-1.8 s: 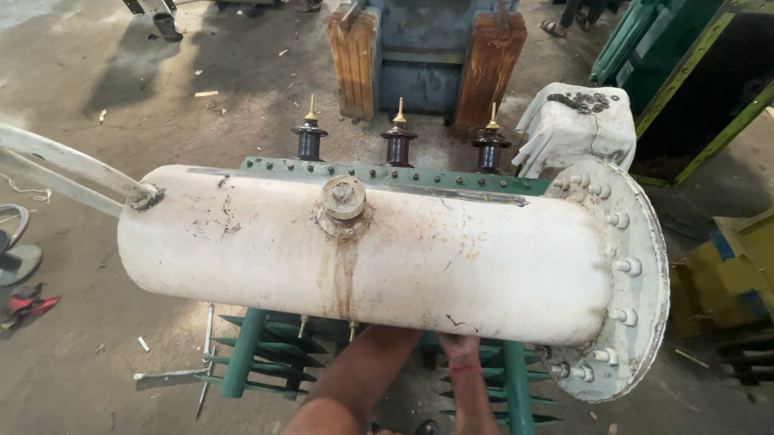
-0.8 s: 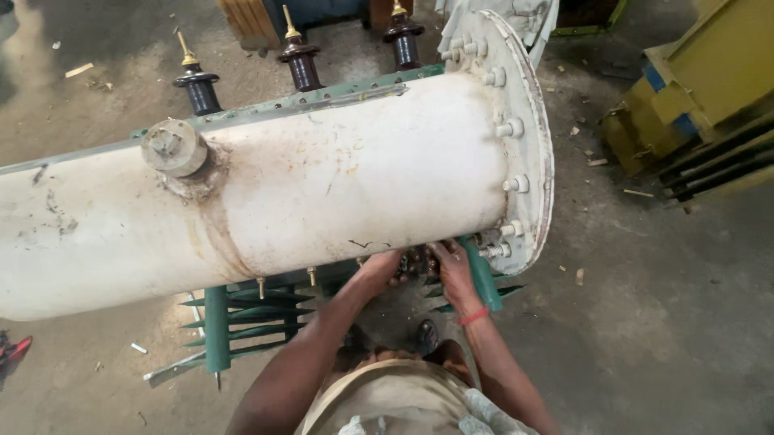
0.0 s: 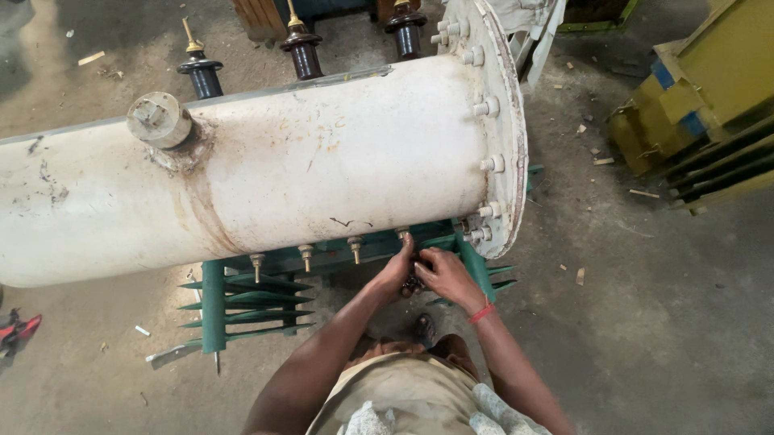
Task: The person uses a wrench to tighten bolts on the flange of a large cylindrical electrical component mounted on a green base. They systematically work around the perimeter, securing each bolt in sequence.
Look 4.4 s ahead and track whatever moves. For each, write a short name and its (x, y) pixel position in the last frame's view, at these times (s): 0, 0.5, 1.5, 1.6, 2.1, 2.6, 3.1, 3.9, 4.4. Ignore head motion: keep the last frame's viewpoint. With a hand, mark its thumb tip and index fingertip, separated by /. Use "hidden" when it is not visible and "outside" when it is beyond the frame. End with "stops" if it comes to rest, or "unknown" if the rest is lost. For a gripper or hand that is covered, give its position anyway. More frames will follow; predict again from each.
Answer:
handful of dark metal nuts and washers: (411, 284) (438, 243) hidden hidden hidden hidden hidden hidden hidden
left hand: (408, 236)/(426, 266) (430, 204)/(427, 213) (446, 192)/(439, 184) (445, 191)/(439, 182) (446, 194)/(440, 179) (445, 193)/(440, 173) (445, 193)/(439, 168) (443, 199)/(438, 172) (440, 206)/(434, 183)
right hand: (416, 265)/(421, 261) (447, 220)/(444, 217) (440, 204)/(427, 196) (441, 205)/(428, 197) (438, 205)/(425, 196) (437, 201)/(423, 193) (435, 199)/(419, 191) (443, 201)/(419, 191) (436, 199)/(413, 187)

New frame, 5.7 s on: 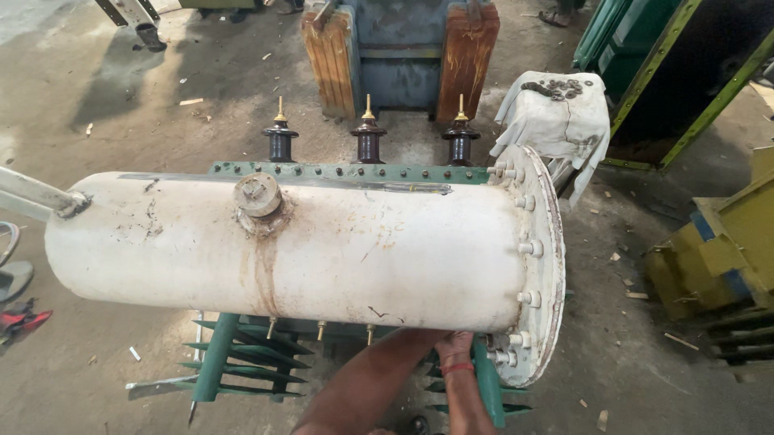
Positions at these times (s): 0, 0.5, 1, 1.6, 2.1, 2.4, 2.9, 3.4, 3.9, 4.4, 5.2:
handful of dark metal nuts and washers: hidden hidden hidden hidden hidden (427, 357) (443, 363) (484, 315) (490, 338) hidden hidden
left hand: (471, 311)/(467, 295) (472, 311)/(468, 299) (471, 309)/(467, 300) (471, 305)/(466, 300) (466, 301)/(461, 304) (428, 330)/(434, 345) (442, 333)/(449, 347) (473, 274)/(478, 279) (489, 291)/(495, 297) (489, 286)/(494, 293) (492, 279)/(497, 287)
right hand: (468, 303)/(447, 287) (469, 303)/(446, 286) (471, 305)/(445, 289) (474, 311)/(451, 297) (466, 311)/(448, 299) (445, 345)/(446, 337) (454, 348)/(461, 345) (497, 295)/(492, 294) (495, 319)/(486, 303) (495, 322)/(480, 314) (490, 320)/(472, 320)

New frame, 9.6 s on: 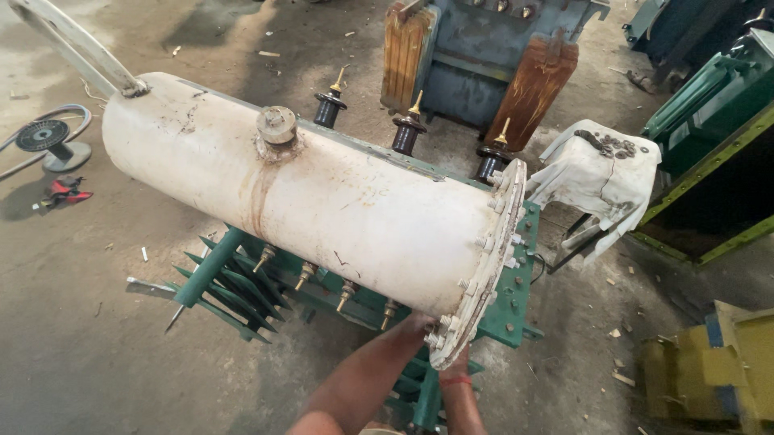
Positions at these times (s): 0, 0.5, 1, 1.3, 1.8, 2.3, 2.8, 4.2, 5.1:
handful of dark metal nuts and washers: hidden hidden hidden hidden hidden (455, 337) (460, 372) (482, 348) (483, 343)
left hand: (464, 277)/(462, 289) (466, 277)/(464, 290) (465, 276)/(463, 289) (465, 276)/(462, 289) (464, 274)/(461, 288) (455, 304)/(451, 319) (460, 340)/(467, 363) (497, 313)/(479, 310) (498, 311)/(479, 307)
right hand: (466, 316)/(450, 306) (469, 317)/(450, 312) (465, 312)/(447, 305) (462, 315)/(447, 311) (461, 319)/(440, 316) (462, 322)/(452, 321) (470, 360)/(469, 353) (496, 321)/(490, 312) (495, 325)/(490, 312)

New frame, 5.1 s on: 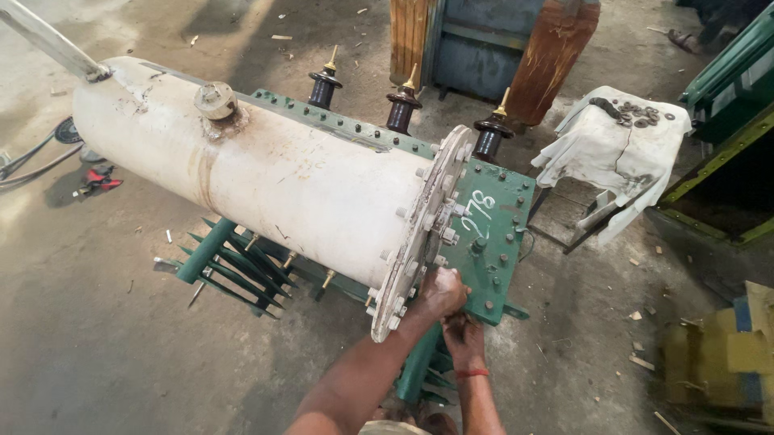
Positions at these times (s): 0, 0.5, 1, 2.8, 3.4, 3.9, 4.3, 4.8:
handful of dark metal nuts and washers: (456, 323) (454, 324) (456, 326) (512, 387) (476, 405) (499, 386) (471, 320) (464, 315)
left hand: (470, 290)/(454, 286) (470, 291)/(453, 283) (470, 291)/(455, 288) (518, 338)/(503, 358) unknown
right hand: (469, 304)/(466, 292) (471, 303)/(467, 292) (467, 308)/(466, 294) (511, 377)/(511, 382) (495, 396)/(494, 400) (500, 373)/(497, 374) (477, 312)/(474, 312) (463, 297)/(458, 295)

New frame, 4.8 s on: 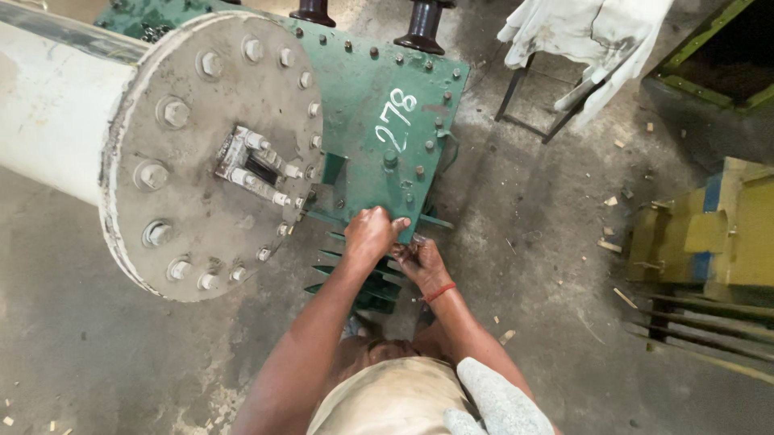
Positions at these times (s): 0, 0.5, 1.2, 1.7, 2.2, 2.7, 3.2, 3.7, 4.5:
left hand: (409, 223)/(384, 227) (407, 225)/(383, 230) (406, 228)/(385, 235) (405, 230)/(383, 234) (405, 233)/(383, 237) (405, 235)/(381, 235) (406, 234)/(381, 234) (405, 237)/(388, 238) (406, 243)/(392, 244)

